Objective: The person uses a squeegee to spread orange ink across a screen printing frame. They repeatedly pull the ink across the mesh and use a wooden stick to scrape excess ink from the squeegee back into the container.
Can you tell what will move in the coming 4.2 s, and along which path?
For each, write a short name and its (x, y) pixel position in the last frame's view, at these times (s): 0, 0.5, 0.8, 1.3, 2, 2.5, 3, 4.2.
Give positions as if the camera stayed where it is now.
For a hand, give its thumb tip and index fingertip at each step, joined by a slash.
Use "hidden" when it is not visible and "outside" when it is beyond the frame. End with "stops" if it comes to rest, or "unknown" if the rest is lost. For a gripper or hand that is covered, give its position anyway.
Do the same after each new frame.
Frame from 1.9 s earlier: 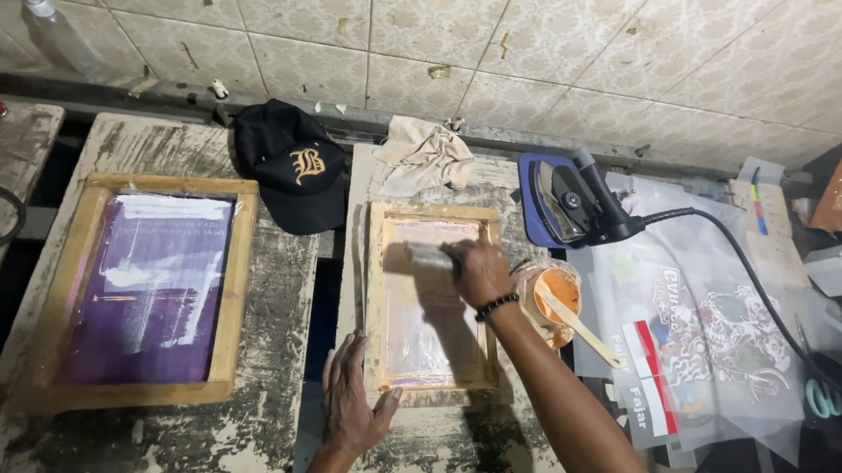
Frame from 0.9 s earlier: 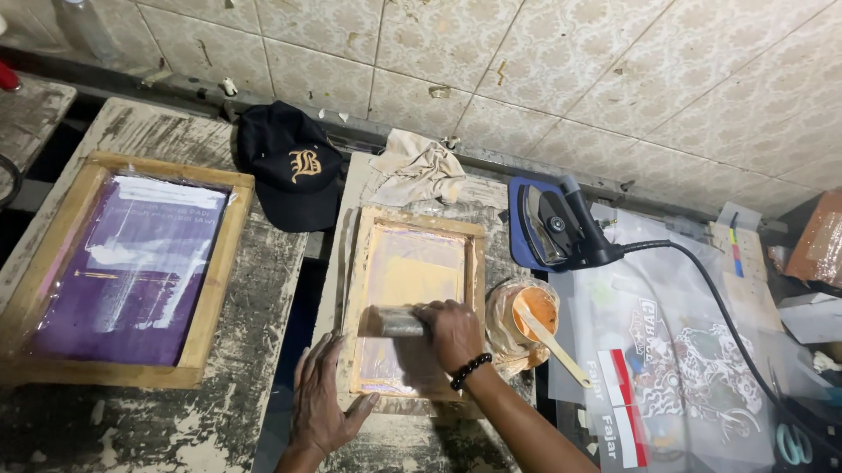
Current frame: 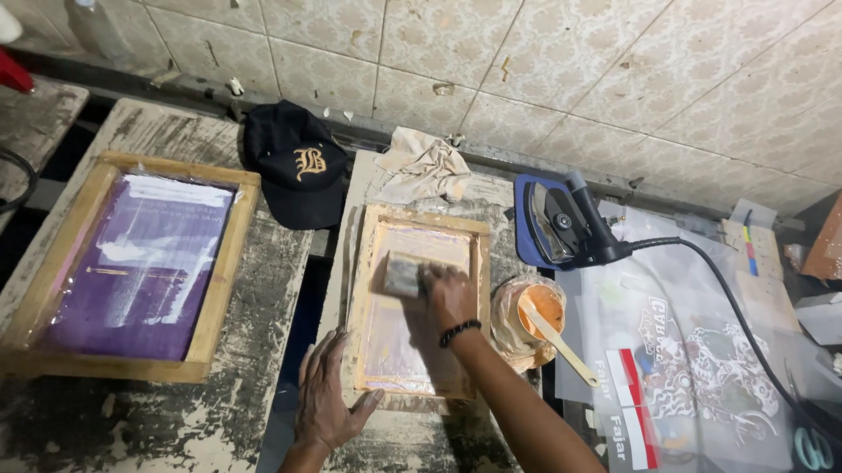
squeegee with gray metal handle: (416, 277) (423, 248) (416, 317) (414, 312) (420, 295) (427, 257) (415, 321) (409, 325)
left hand: (379, 387)/(347, 333) (379, 389)/(347, 333) (380, 388)/(348, 332) (379, 387)/(347, 333) (379, 389)/(346, 334) (381, 387)/(346, 332) (381, 387)/(349, 332) (351, 372)/(348, 332)
right hand: (429, 271)/(428, 269) (435, 240)/(432, 260) (434, 311)/(428, 317) (429, 312)/(423, 300) (436, 291)/(422, 282) (451, 253)/(437, 250) (430, 314)/(422, 312) (425, 339)/(417, 314)

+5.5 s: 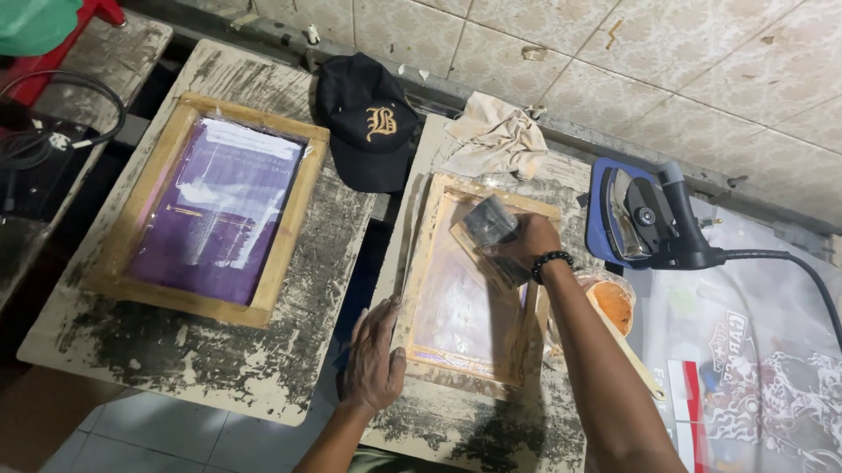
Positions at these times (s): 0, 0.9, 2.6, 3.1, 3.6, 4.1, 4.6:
squeegee with gray metal handle: (492, 230) (462, 300) (499, 300) (495, 310) (509, 311) (502, 290) (461, 265)
flat wooden stick: (629, 349) (629, 349) (629, 349) (629, 349) (629, 349) (629, 349) (602, 326)
right hand: (487, 252)/(508, 238) (476, 312)/(479, 287) (507, 305)/(522, 292) (500, 309)/(518, 301) (519, 311)/(520, 305) (489, 308)/(507, 325) (608, 352)/(631, 330)

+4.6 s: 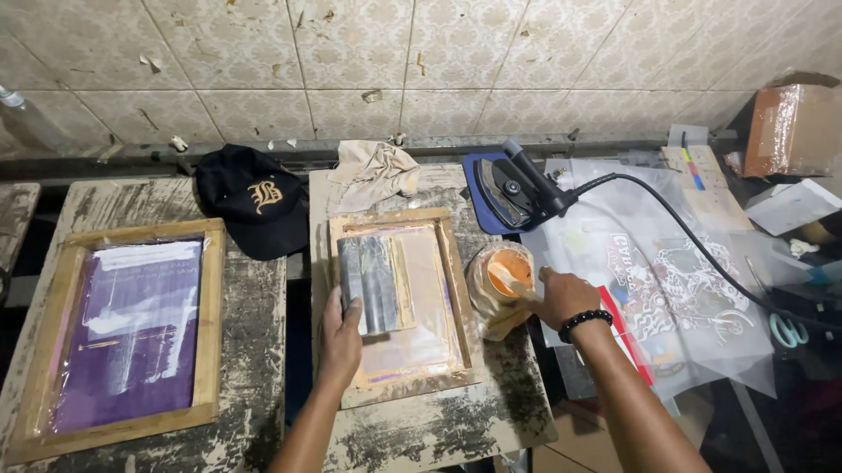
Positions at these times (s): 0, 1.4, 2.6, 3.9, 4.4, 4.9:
squeegee with gray metal handle: (376, 282) (381, 300) (383, 333) (392, 358) (366, 370) (360, 373)
flat wooden stick: (517, 285) (458, 329) (477, 290) (474, 304) (438, 275) (402, 280)
left hand: (357, 296)/(336, 285) (346, 300)/(353, 299) (349, 345)/(353, 331) (354, 343)/(364, 343) (322, 365)/(331, 356) (316, 365)/(324, 359)
right hand: (529, 304)/(541, 279) (488, 338)/(481, 329) (503, 309)/(497, 299) (508, 307)/(499, 306) (460, 297)/(459, 287) (418, 308)/(414, 308)

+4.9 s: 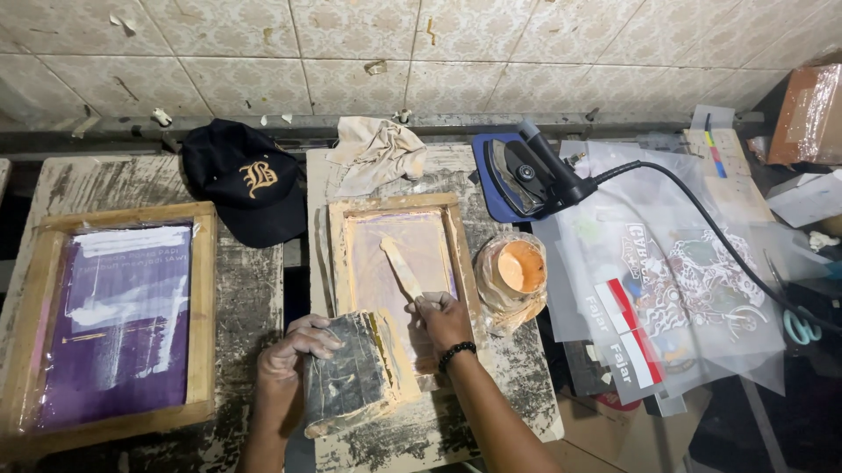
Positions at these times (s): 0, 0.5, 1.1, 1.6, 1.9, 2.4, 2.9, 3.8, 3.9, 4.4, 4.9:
squeegee with gray metal handle: (358, 371) (348, 365) (330, 384) (334, 374) (334, 373) (338, 375) (354, 362) (392, 360) (392, 360) (389, 372) (350, 383)
flat wooden stick: (403, 271) (425, 276) (406, 271) (441, 280) (416, 267) (423, 273) (489, 322) (507, 355) (508, 352) (490, 317) (452, 287)
left hand: (312, 362)/(321, 356) (311, 348)/(315, 353) (281, 368)/(296, 366) (300, 358)/(302, 361) (302, 358)/(303, 361) (301, 354)/(306, 362) (302, 349)/(319, 351) (323, 343)/(358, 344) (320, 346)/(355, 342) (318, 363)/(350, 362) (279, 371)/(309, 374)
right hand: (419, 300)/(415, 300) (443, 309)/(445, 311) (429, 292)/(431, 304) (445, 320)/(453, 292) (431, 298)/(434, 296) (446, 314)/(438, 322) (540, 371)/(523, 342) (562, 359)/(534, 352) (561, 355)/(533, 347) (542, 327)/(523, 323) (486, 313)/(481, 296)

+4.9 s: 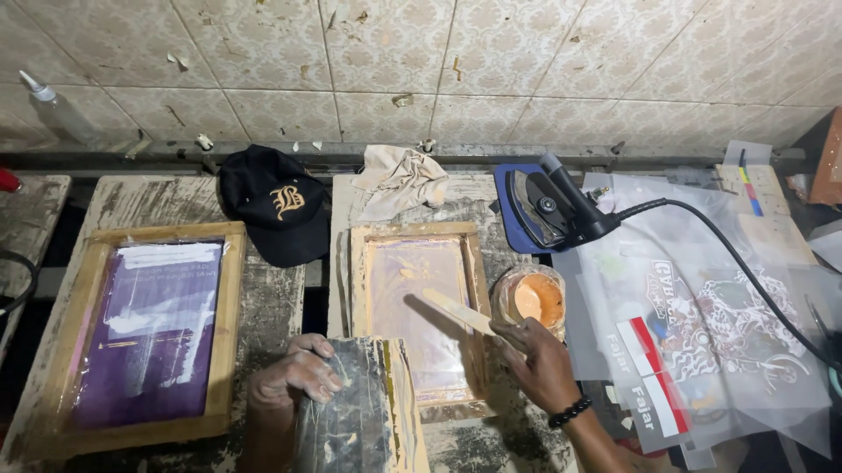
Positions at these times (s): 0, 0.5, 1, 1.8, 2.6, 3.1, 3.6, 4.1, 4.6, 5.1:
squeegee with gray metal handle: (358, 407) (343, 420) (342, 424) (354, 333) (432, 338) (450, 305) (444, 306) (444, 257) (416, 266) (422, 310)
flat wooden stick: (466, 317) (466, 293) (457, 307) (550, 313) (557, 325) stops
left hand: (291, 390)/(319, 395) (282, 403)/(307, 402) (271, 407)/(305, 402) (353, 379)/(308, 352) (445, 409)/(425, 366) outside/(665, 385) (603, 388)/(501, 202) (326, 372)/(330, 409) (384, 387)/(351, 348) (388, 394)/(356, 352)
right hand: (499, 345)/(495, 327) (473, 334)/(466, 318) (462, 376)/(455, 362) (558, 361)/(564, 331) (426, 359)/(429, 354) (453, 302)/(457, 311) (444, 301)/(447, 311) (442, 273)/(450, 253) (430, 264)/(423, 255) (433, 307)/(424, 296)

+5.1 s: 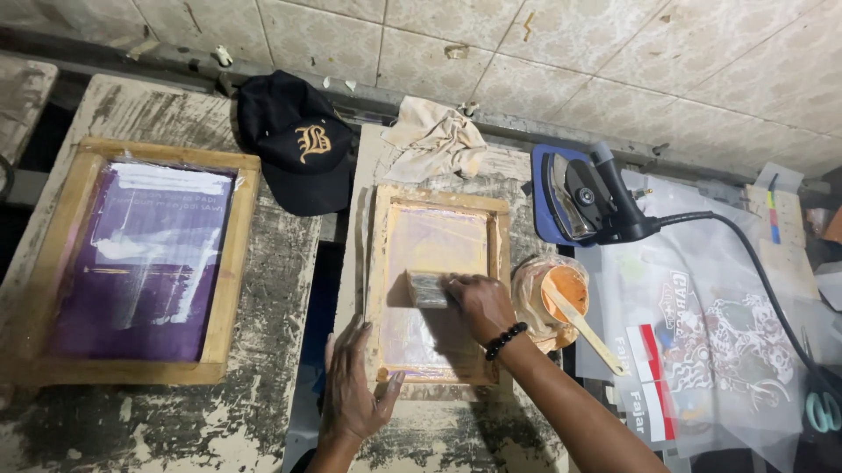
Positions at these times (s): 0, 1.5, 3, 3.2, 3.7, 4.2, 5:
squeegee with gray metal handle: (438, 290) (440, 298) (428, 293) (436, 268) (439, 249) (429, 309) (430, 240)
right hand: (450, 289)/(442, 276) (456, 288)/(443, 280) (439, 280)/(434, 276) (447, 261)/(438, 254) (460, 246)/(446, 242) (446, 295)/(444, 301) (444, 237)/(436, 231)

